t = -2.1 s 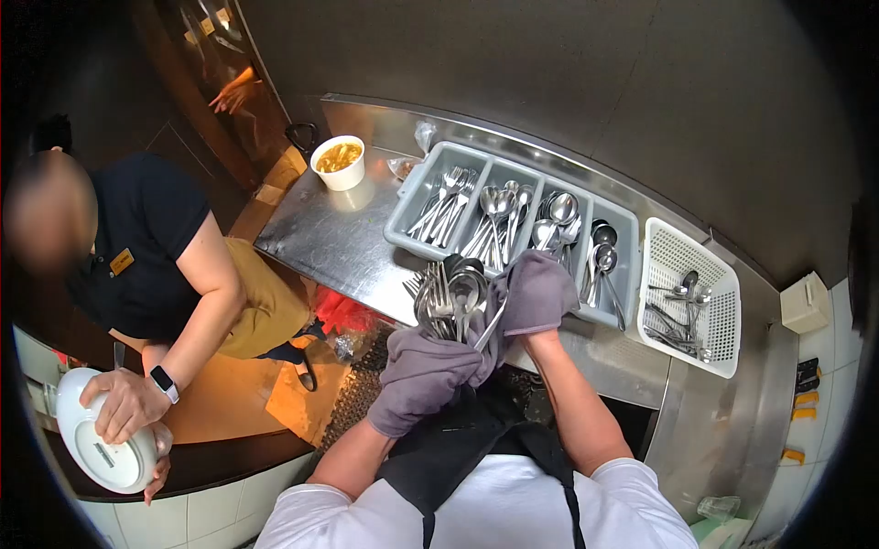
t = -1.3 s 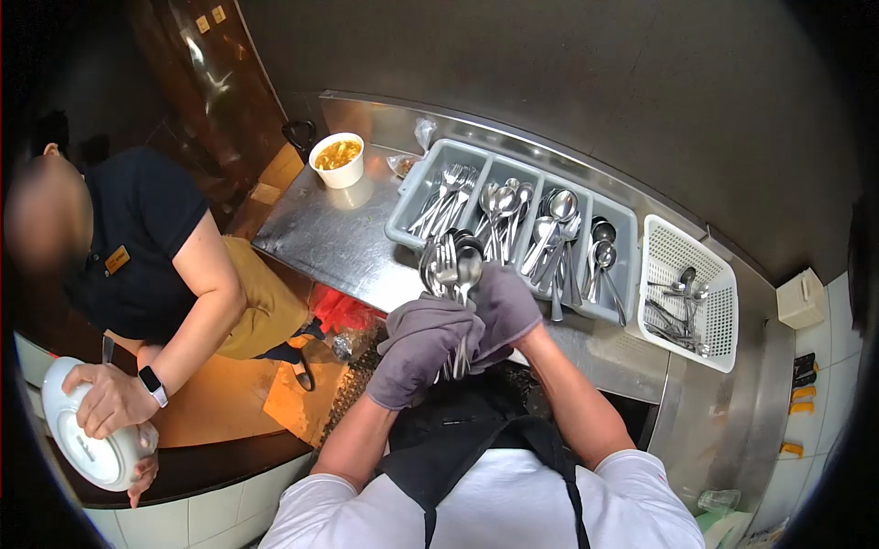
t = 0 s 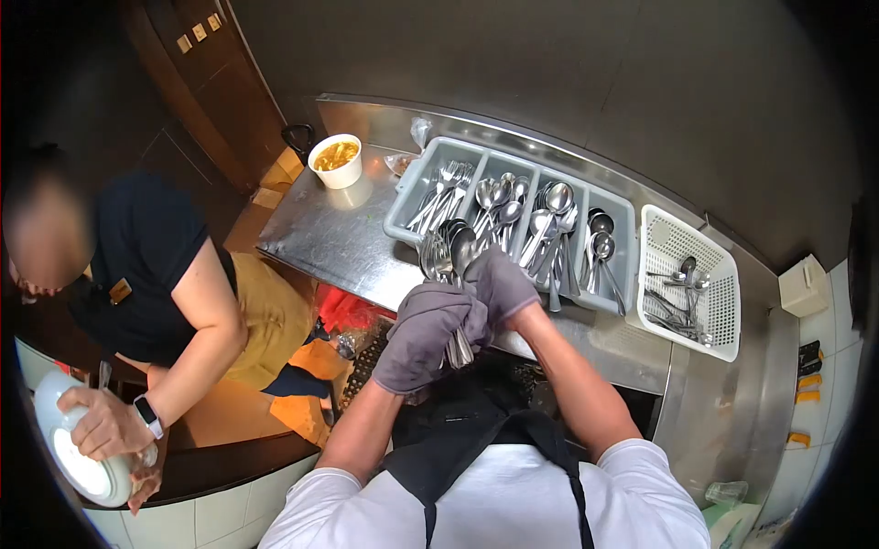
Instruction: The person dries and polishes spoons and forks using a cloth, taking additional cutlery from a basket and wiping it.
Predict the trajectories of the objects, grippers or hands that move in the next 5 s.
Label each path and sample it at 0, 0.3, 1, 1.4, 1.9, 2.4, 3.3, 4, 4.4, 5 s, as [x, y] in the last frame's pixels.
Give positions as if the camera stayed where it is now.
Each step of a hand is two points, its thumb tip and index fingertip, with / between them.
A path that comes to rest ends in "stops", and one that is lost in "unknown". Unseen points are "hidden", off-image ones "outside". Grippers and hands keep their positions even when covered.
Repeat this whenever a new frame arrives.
purple-grey cloth: [450, 320] [464, 319] [490, 326] [500, 322] [500, 336] [493, 336] [491, 350] [494, 351] [482, 349] [456, 333]
bunch of spoons and forks: [448, 269] [449, 278] [485, 280] [500, 272] [506, 285] [489, 290] [477, 304] [482, 315] [474, 310] [437, 292]
large steel spoon: [461, 264] [485, 279] [557, 240] hidden hidden hidden hidden hidden hidden hidden
large steel fork: hidden hidden hidden hidden hidden hidden hidden [522, 306] [505, 316] hidden
left hand: [476, 327]/[476, 322] [480, 337]/[480, 333] [491, 339]/[510, 326] [515, 330]/[520, 320] [514, 347]/[516, 344] [512, 340]/[504, 347] [491, 347]/[503, 336] [482, 367]/[497, 354] [481, 359]/[495, 348] [463, 330]/[469, 322]
right hand: [474, 272]/[479, 273] [495, 256]/[497, 248] [513, 277]/[516, 281] [530, 270]/[529, 273] [526, 301]/[529, 293] [529, 303]/[538, 299] [510, 310]/[516, 308] [545, 280]/[552, 272] [513, 300]/[517, 290] [485, 304]/[487, 293]

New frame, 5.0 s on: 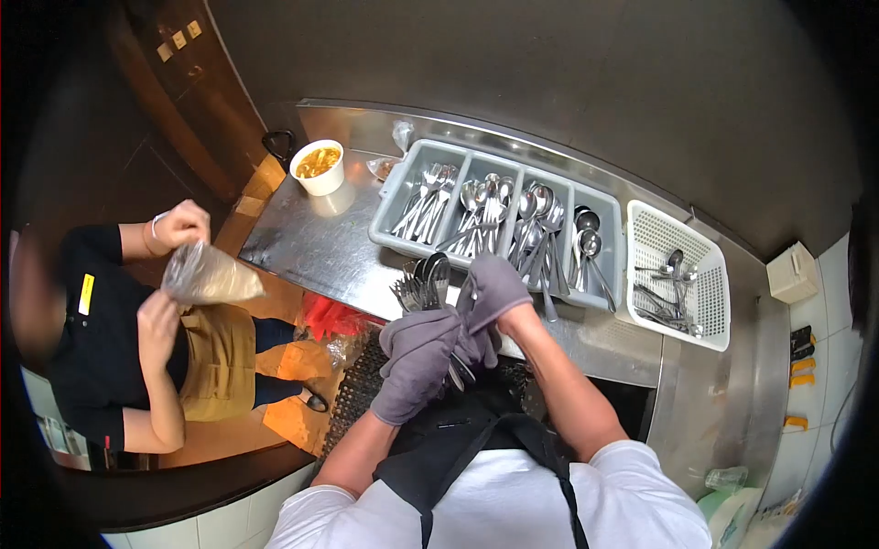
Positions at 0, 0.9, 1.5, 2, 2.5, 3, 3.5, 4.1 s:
purple-grey cloth: [446, 336] [491, 358] [499, 355] [482, 363] [470, 364] [422, 351] [424, 316] [431, 325]
bunch of spoons and forks: [426, 296] [467, 297] [464, 307] [491, 322] [459, 318] [415, 301] [410, 266] [429, 282]
steel spoon: hidden hidden hidden hidden [499, 314] [461, 266] [480, 227] hidden
left hand: [454, 333]/[459, 325] [488, 348]/[494, 334] [471, 368]/[475, 363] [485, 377]/[496, 370] [475, 374]/[486, 355] [434, 359]/[447, 349] [433, 321]/[445, 311] [431, 340]/[441, 329]
right hand: [474, 306]/[475, 295] [510, 348]/[518, 333] [543, 344]/[539, 318] [508, 344]/[510, 330] [498, 321]/[504, 311] [456, 299]/[461, 300] [457, 272]/[456, 268] [477, 265]/[484, 256]

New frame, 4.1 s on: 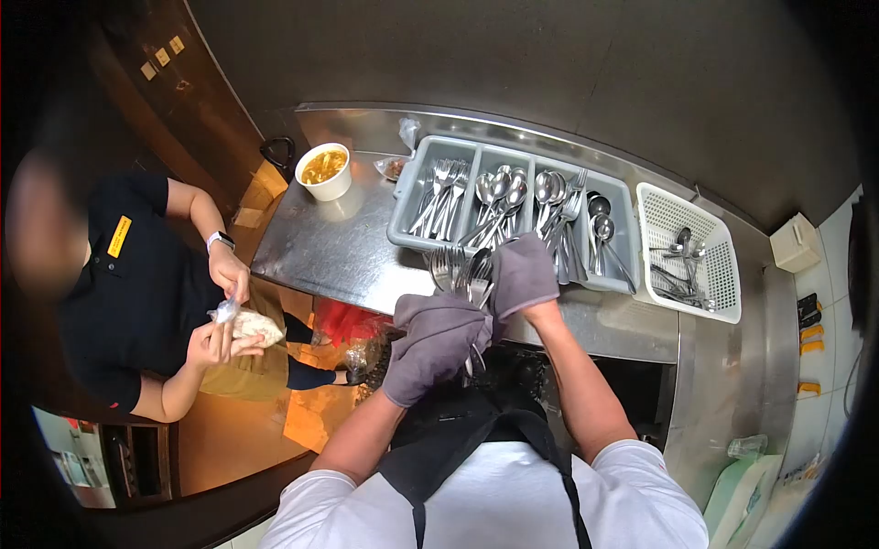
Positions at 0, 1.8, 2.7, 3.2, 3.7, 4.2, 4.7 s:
purple-grey cloth: [464, 323] [417, 319] [451, 323] [450, 326] [455, 329] [462, 327] [500, 315]
bunch of spoons and forks: [459, 280] [401, 276] [433, 280] [428, 278] [452, 294] [459, 286] [504, 266]
steel spoon: hidden hidden hidden hidden [481, 294] [499, 214] [499, 214]
left hand: [466, 338]/[476, 326] [437, 320]/[437, 311] [473, 334]/[474, 321] [465, 331]/[468, 327] [467, 346]/[475, 343] [472, 342]/[481, 320] [521, 327]/[526, 305]
right hand: [504, 259]/[511, 250] [435, 264]/[433, 261] [479, 268]/[482, 281] [489, 269]/[475, 282] [492, 269]/[499, 256] [498, 273]/[503, 273] [539, 246]/[531, 254]

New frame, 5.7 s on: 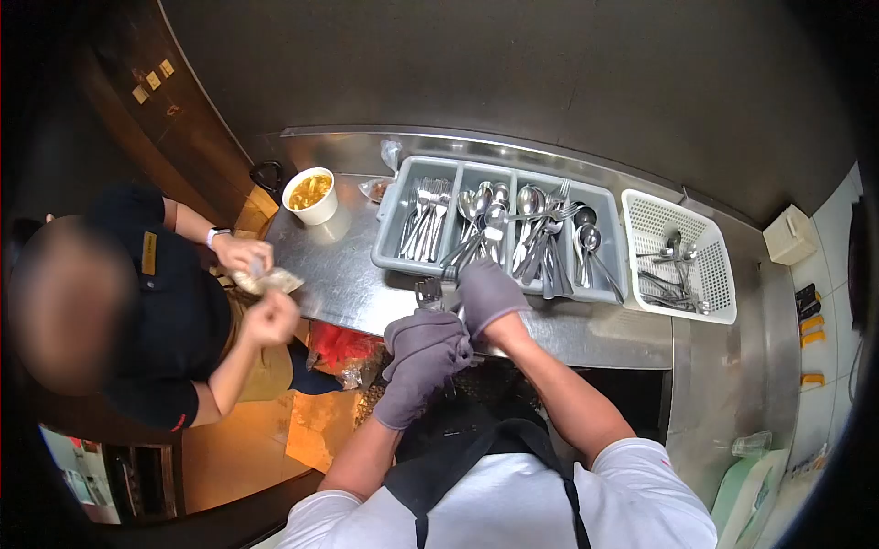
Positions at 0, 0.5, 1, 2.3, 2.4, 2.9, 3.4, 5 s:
purple-grey cloth: [444, 340] [434, 334] [438, 335] [425, 330] [420, 334] [412, 327] [428, 330] [447, 350]
bunch of spoons and forks: [430, 299] [422, 297] [428, 295] [410, 289] [415, 290] [393, 282] [428, 287] hidden
left hand: [464, 346]/[467, 336] [458, 345]/[453, 343] [470, 350]/[467, 345] [450, 333]/[441, 336] [454, 335]/[445, 335] [425, 330]/[422, 324] [450, 330]/[443, 338] [479, 358]/[468, 347]
right hand: [469, 290]/[472, 291] [440, 294]/[440, 291] [456, 288]/[456, 291] [446, 266]/[443, 255] [437, 268]/[432, 263] [416, 272]/[413, 274] [442, 276]/[439, 265] [464, 305]/[469, 293]

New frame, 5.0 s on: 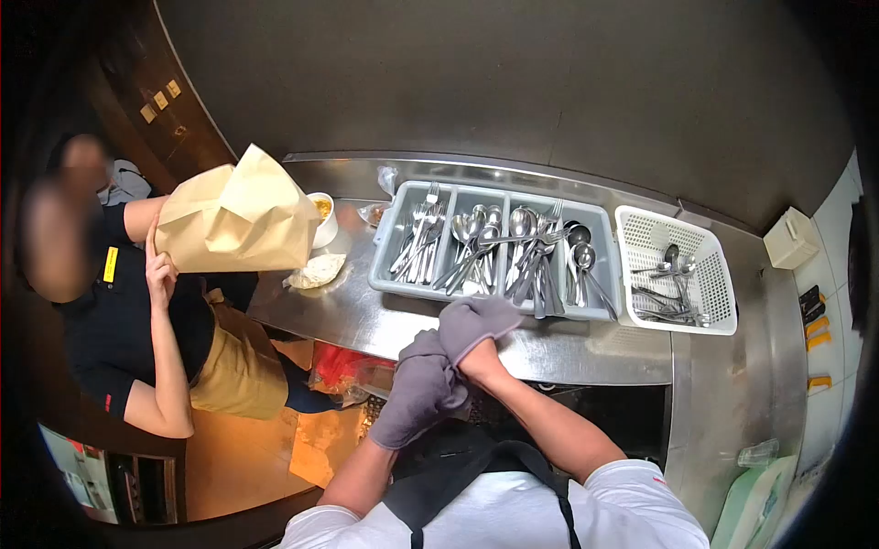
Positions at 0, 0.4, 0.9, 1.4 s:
purple-grey cloth: [437, 368] [435, 349] [478, 340] [547, 326]
left hand: [466, 375]/[455, 365] [437, 303]/[434, 311] [469, 301]/[459, 280] [533, 280]/[526, 260]
right hand: [454, 325]/[459, 313] [449, 342]/[452, 336] [540, 395]/[535, 374] [703, 305]/[705, 308]

